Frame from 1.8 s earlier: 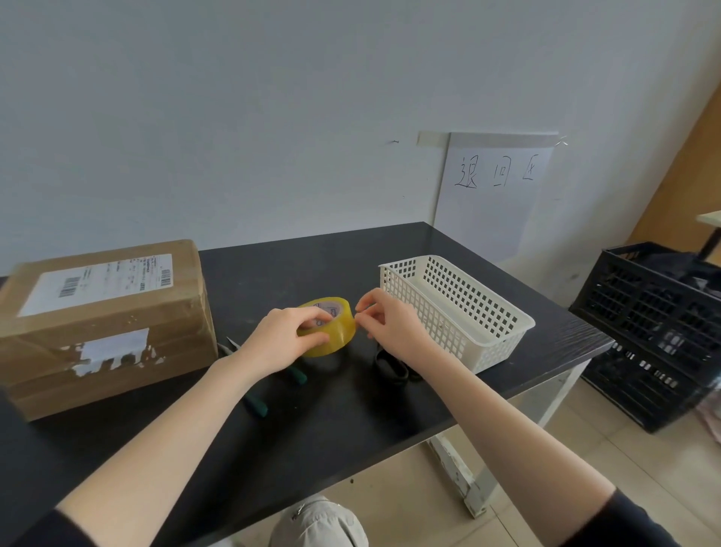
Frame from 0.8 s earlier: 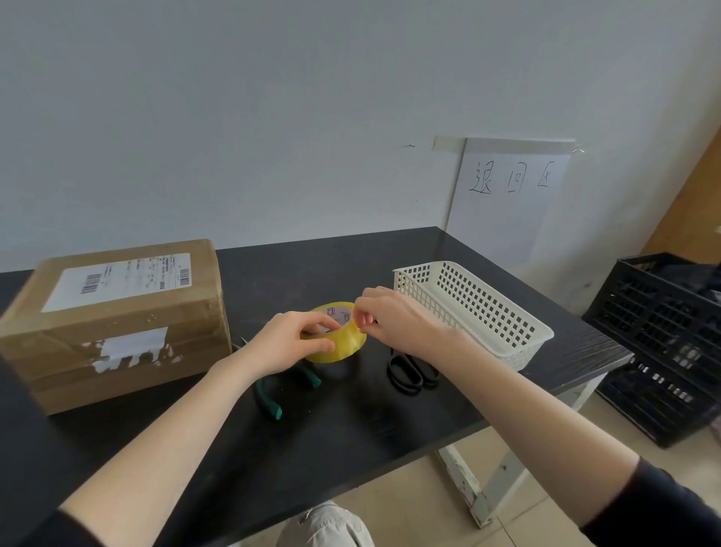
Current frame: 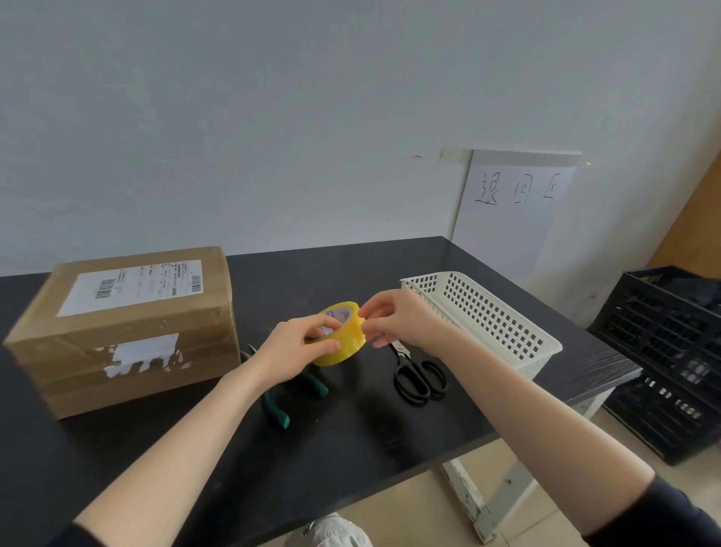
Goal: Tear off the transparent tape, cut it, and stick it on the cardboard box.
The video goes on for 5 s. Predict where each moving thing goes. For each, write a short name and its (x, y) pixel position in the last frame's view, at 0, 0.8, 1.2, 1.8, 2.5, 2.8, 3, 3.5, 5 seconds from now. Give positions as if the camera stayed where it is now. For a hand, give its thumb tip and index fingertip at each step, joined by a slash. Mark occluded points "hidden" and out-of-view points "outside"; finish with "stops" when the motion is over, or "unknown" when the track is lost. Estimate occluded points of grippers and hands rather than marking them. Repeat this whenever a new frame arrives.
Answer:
yellowish roll of clear tape: (339, 332) (334, 335) (334, 342) (325, 339) (323, 336) (319, 333) (317, 332) (315, 329) (321, 330)
left hand: (340, 341)/(344, 325) (331, 335)/(327, 326) (335, 348)/(325, 346) (324, 299)/(308, 278) (344, 264)/(339, 269) (342, 263)/(337, 271) (338, 253)/(338, 266) (328, 245)/(329, 258) (342, 226)/(338, 233)
right hand: (363, 326)/(360, 318) (368, 268)/(352, 266) (363, 253)/(344, 252) (339, 237)/(325, 243) (336, 242)/(352, 244) (335, 319)/(344, 318) (322, 317)/(330, 328) (315, 314)/(318, 323) (345, 313)/(352, 331)

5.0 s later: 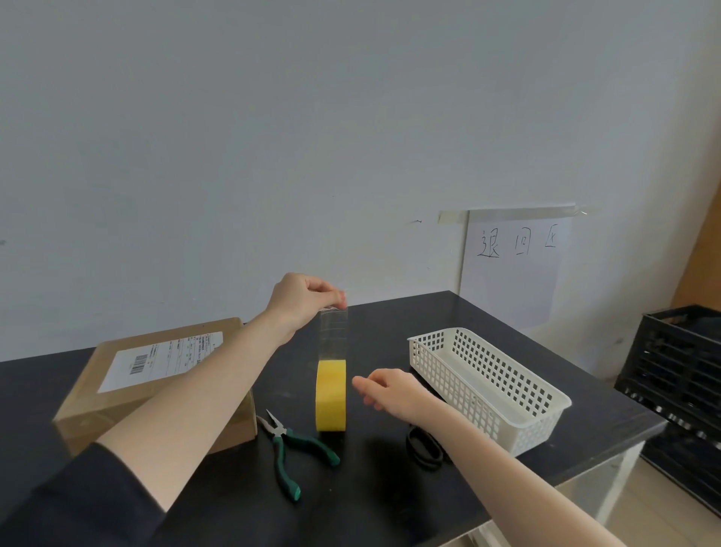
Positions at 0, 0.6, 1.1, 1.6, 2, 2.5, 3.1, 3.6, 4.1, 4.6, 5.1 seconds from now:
black-handled scissors: (424, 445) (418, 426) (406, 398) (407, 352) (414, 347) (397, 345) (376, 340) (374, 340) (374, 334) (378, 350) (382, 348)
cut piece of clear tape: hidden hidden hidden hidden hidden hidden hidden hidden (333, 312) (328, 291) (321, 295)
left hand: (346, 296)/(343, 302) (345, 301)/(343, 304) (344, 300)/(341, 302) (341, 299)/(339, 301) (342, 298)/(341, 301) (340, 297)/(341, 301) (342, 300)/(342, 302) (341, 299)/(341, 302) (344, 293)/(343, 298) (324, 271)/(330, 278) (320, 277)/(322, 284)
right hand: (354, 377)/(362, 394) (436, 444)/(432, 418) (416, 420)/(415, 392) (403, 374)/(412, 338) (402, 372)/(414, 327) (390, 373)/(400, 324) (373, 368)/(383, 323) (375, 363)/(386, 327) (362, 369)/(384, 322) (371, 389)/(385, 330) (382, 365)/(398, 335)

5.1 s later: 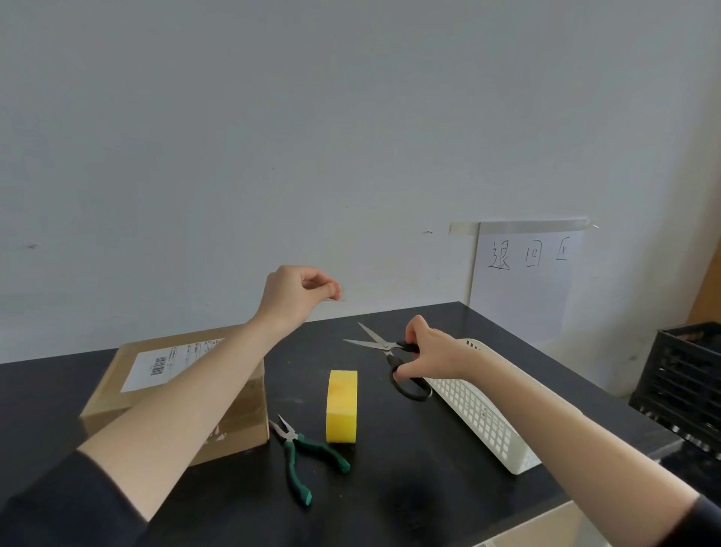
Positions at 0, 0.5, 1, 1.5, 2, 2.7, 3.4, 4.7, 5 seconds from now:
black-handled scissors: (397, 355) (400, 380) (402, 420) (366, 417) stops
cut piece of clear tape: (336, 303) (333, 311) (308, 327) (268, 336) (234, 338) (197, 363) (199, 391) stops
left hand: (335, 286)/(337, 292) (337, 299)/(337, 300) (305, 307)/(307, 308) (266, 318)/(264, 319) (240, 322)/(234, 322) (206, 358)/(200, 354) (216, 433)/(208, 426) (197, 402)/(174, 405) (206, 399)/(173, 367)
right hand: (393, 373)/(410, 344) (401, 377)/(418, 375) (405, 417)/(422, 406) (400, 382)/(409, 390) (267, 307)/(268, 330) (213, 350)/(205, 347) (214, 369)/(214, 371) (213, 372)/(215, 370) (214, 397)/(214, 372)

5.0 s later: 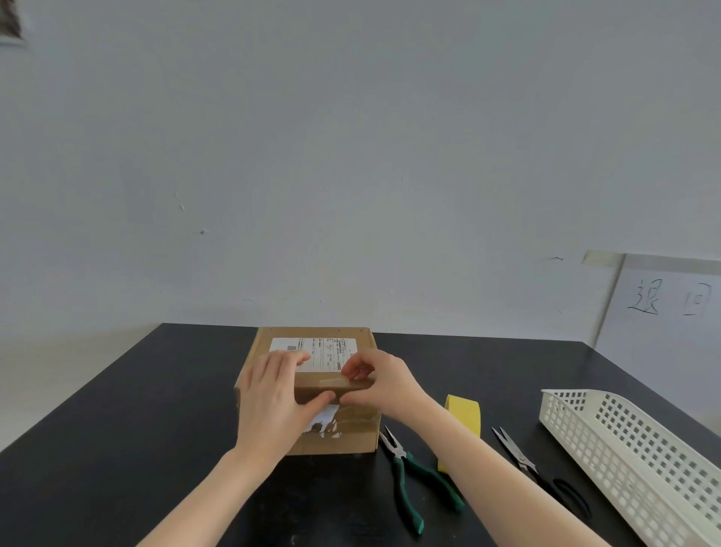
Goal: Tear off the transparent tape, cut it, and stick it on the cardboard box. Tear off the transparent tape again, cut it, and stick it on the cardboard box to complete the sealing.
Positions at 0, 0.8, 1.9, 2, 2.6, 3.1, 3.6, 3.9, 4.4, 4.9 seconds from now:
yellowish roll of clear tape: (462, 420) (462, 420) (462, 420) (462, 420) (462, 420) (462, 420) (462, 420) (462, 420) (464, 440) (466, 439)
left hand: (331, 396)/(308, 359) (331, 401)/(317, 382) (332, 373)/(317, 383) (334, 371)/(316, 382) (330, 362)/(323, 363) (326, 359)/(324, 362) (405, 393)/(408, 378) (475, 470)/(470, 419) (470, 440)/(467, 431) (477, 422)/(469, 421)
right hand: (340, 397)/(342, 372) (337, 401)/(340, 376) (334, 373)/(343, 374) (334, 371)/(342, 371) (335, 365)/(345, 363) (336, 365)/(346, 364) (445, 343)/(437, 354) (480, 379)/(476, 390) (480, 403)/(470, 395) (488, 461)/(480, 445)

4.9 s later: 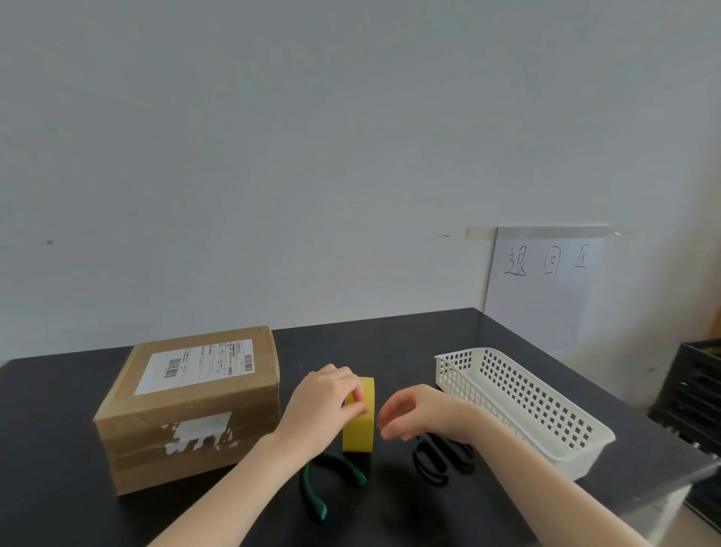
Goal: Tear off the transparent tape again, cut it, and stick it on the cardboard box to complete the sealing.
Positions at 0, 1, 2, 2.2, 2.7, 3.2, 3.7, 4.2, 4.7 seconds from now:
yellowish roll of clear tape: (359, 416) (366, 424) (375, 409) (374, 411) (380, 414) (385, 419) stops
black-handled scissors: (438, 453) (438, 453) (438, 453) (438, 453) (438, 453) (436, 441) (428, 436) (433, 406) (450, 381)
left hand: (369, 399)/(362, 399) (374, 332)/(365, 329) (384, 331)/(379, 329) (377, 331)/(373, 331) (388, 317)/(384, 318) (389, 321)/(385, 322) stops
right hand: (382, 432)/(377, 418) (364, 461)/(364, 438) (367, 394)/(372, 400) (366, 399)/(374, 396) (370, 405)/(380, 398) (428, 448)/(447, 435) (435, 450)/(448, 423) (438, 419)/(435, 389) (436, 397)/(452, 366)

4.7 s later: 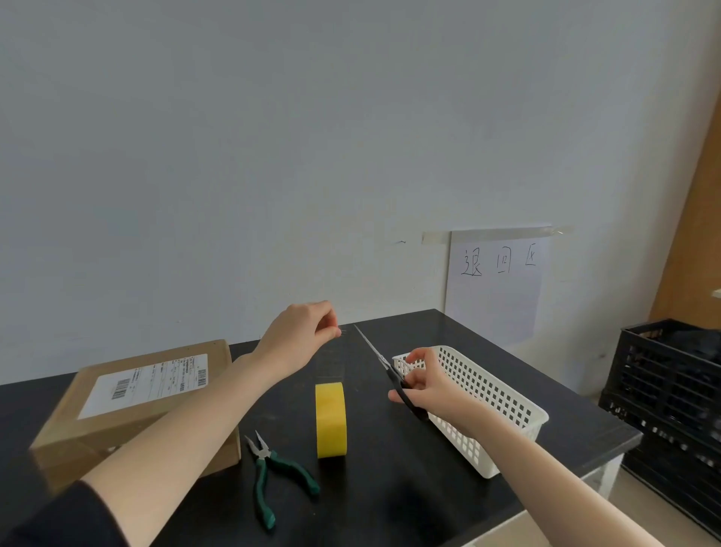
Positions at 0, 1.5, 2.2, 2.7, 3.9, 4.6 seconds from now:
black-handled scissors: (395, 378) (375, 363) (368, 357) (365, 368) (381, 426) (378, 431)
cut piece of clear tape: hidden hidden (332, 336) (316, 309) (317, 331) (297, 338)
left hand: (338, 328)/(334, 327) (338, 329)/(334, 328) (333, 325)/(329, 326) (315, 293)/(309, 296) (307, 315)/(304, 318) (294, 333)/(288, 335)
right hand: (386, 395)/(403, 365) (370, 388)/(384, 346) (364, 399)/(379, 347) (355, 400)/(378, 353) (385, 419)/(396, 415) (301, 336)/(301, 336)

